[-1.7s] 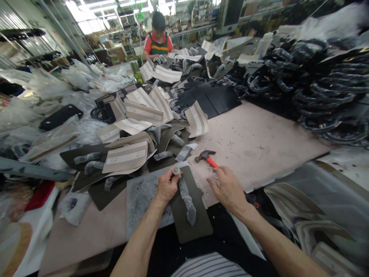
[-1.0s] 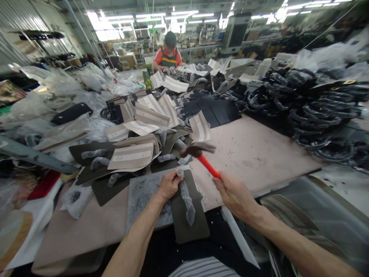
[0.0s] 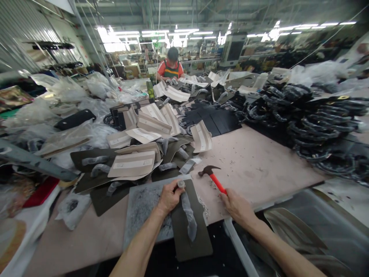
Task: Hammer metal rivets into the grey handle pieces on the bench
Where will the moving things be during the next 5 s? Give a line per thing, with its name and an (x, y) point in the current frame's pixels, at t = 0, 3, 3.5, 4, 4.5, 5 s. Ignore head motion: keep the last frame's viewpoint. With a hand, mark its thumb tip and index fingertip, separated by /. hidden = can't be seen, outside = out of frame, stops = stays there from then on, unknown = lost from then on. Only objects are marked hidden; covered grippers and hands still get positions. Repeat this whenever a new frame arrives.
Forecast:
metal rivet punch: (180, 186) (169, 180) (171, 178) (167, 177) (170, 174) (173, 176)
olive-grey handle panel with beige backing: (201, 137) (201, 137) (201, 136) (188, 150) (188, 210) (190, 209)
left hand: (183, 189)/(185, 186) (173, 181)/(174, 177) (175, 179)/(173, 176) (173, 177)/(170, 175) (177, 175)/(175, 173) (178, 177)/(176, 174)
right hand: (220, 192)/(222, 195) (177, 139)/(178, 137) (204, 131)/(207, 132) (199, 146)/(191, 142) (200, 209)/(186, 202) (190, 205)/(183, 191)

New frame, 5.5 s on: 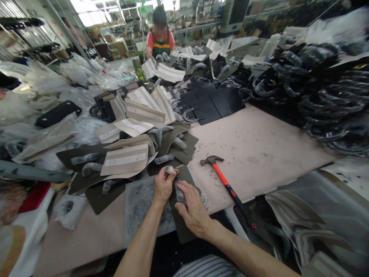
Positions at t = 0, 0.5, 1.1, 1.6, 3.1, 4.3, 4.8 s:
claw hammer with red and black handle: (227, 185) (224, 181) (223, 167) (228, 154) (225, 184) (222, 180) (228, 169)
metal rivet punch: (169, 171) (171, 172) (176, 173) (176, 174) (153, 168) (180, 169) (185, 171)
olive-grey handle panel with beige backing: (187, 203) (187, 204) (189, 205) (188, 205) (192, 205) (195, 204) (195, 205)
left hand: (175, 172)/(174, 169) (177, 174)/(176, 170) (178, 176)/(180, 172) (177, 176)/(179, 173) (162, 169)/(161, 166) (185, 172)/(184, 168) (186, 175)/(189, 170)
right hand: (180, 204)/(178, 186) (215, 182)/(217, 174) (214, 170)/(217, 176) (208, 162)/(207, 166) (191, 190)/(192, 186) (220, 179)/(219, 177) (219, 171)/(220, 178)

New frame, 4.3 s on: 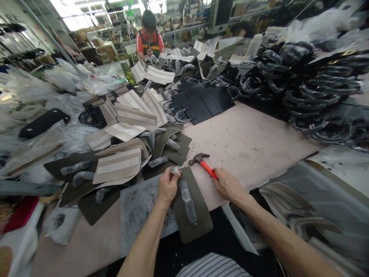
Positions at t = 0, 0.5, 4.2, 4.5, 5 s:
claw hammer with red and black handle: (216, 178) (218, 168) (216, 180) stops
metal rivet punch: (174, 171) (179, 172) (155, 181) (154, 180) (152, 181)
olive-grey panel with wrapped handle: (176, 146) (176, 146) (169, 147) (170, 148) (184, 202)
left hand: (179, 174)/(178, 170) (181, 176)/(183, 171) (159, 183)/(158, 178) (158, 182)/(157, 177) (158, 180)/(156, 176)
right hand: (214, 178)/(214, 175) (210, 171)/(212, 177) (167, 148)/(167, 143) (161, 144)/(162, 136) (181, 202)/(181, 188)

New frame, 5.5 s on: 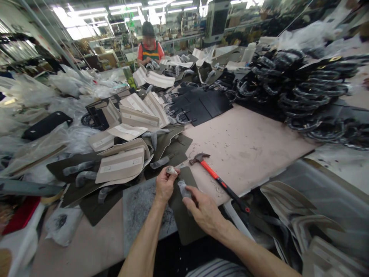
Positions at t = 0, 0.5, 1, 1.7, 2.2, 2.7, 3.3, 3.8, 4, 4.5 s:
claw hammer with red and black handle: (218, 178) (217, 178) (215, 179) (218, 165) (208, 175) (217, 173) stops
metal rivet punch: (170, 171) (172, 171) (177, 170) (178, 172) (178, 173) (177, 173) (155, 167) (171, 170) (173, 170) (175, 170)
left hand: (177, 172)/(175, 169) (178, 172)/(177, 169) (180, 174)/(182, 171) (180, 175)/(182, 171) (180, 176)/(183, 173) (181, 176)/(182, 171) (163, 168)/(161, 166) (178, 171)/(176, 168) (179, 171)/(178, 169) (181, 173)/(180, 170)
right hand: (187, 197)/(186, 188) (213, 180)/(214, 175) (210, 174)/(210, 177) (211, 165)/(213, 170) (205, 175)/(209, 179) (200, 190)/(189, 182) (185, 186)/(186, 179) (181, 192)/(186, 194) (182, 193)/(186, 193) (185, 191)/(186, 187)

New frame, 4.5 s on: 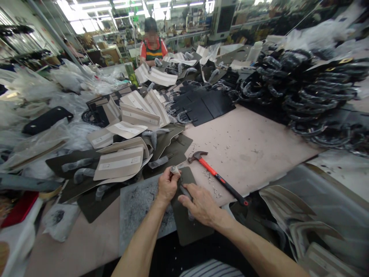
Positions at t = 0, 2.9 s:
left hand: (179, 174)/(178, 170) (163, 174)/(170, 176)
right hand: (182, 193)/(183, 189) (155, 173)/(153, 175)

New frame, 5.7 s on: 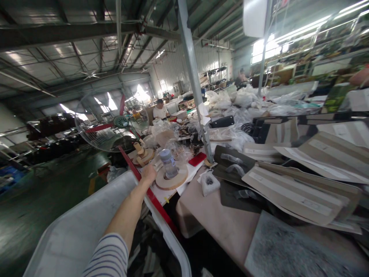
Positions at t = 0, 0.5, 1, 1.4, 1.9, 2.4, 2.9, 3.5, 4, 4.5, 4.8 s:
metal rivet punch: hidden hidden (281, 237) outside outside outside outside outside outside outside outside

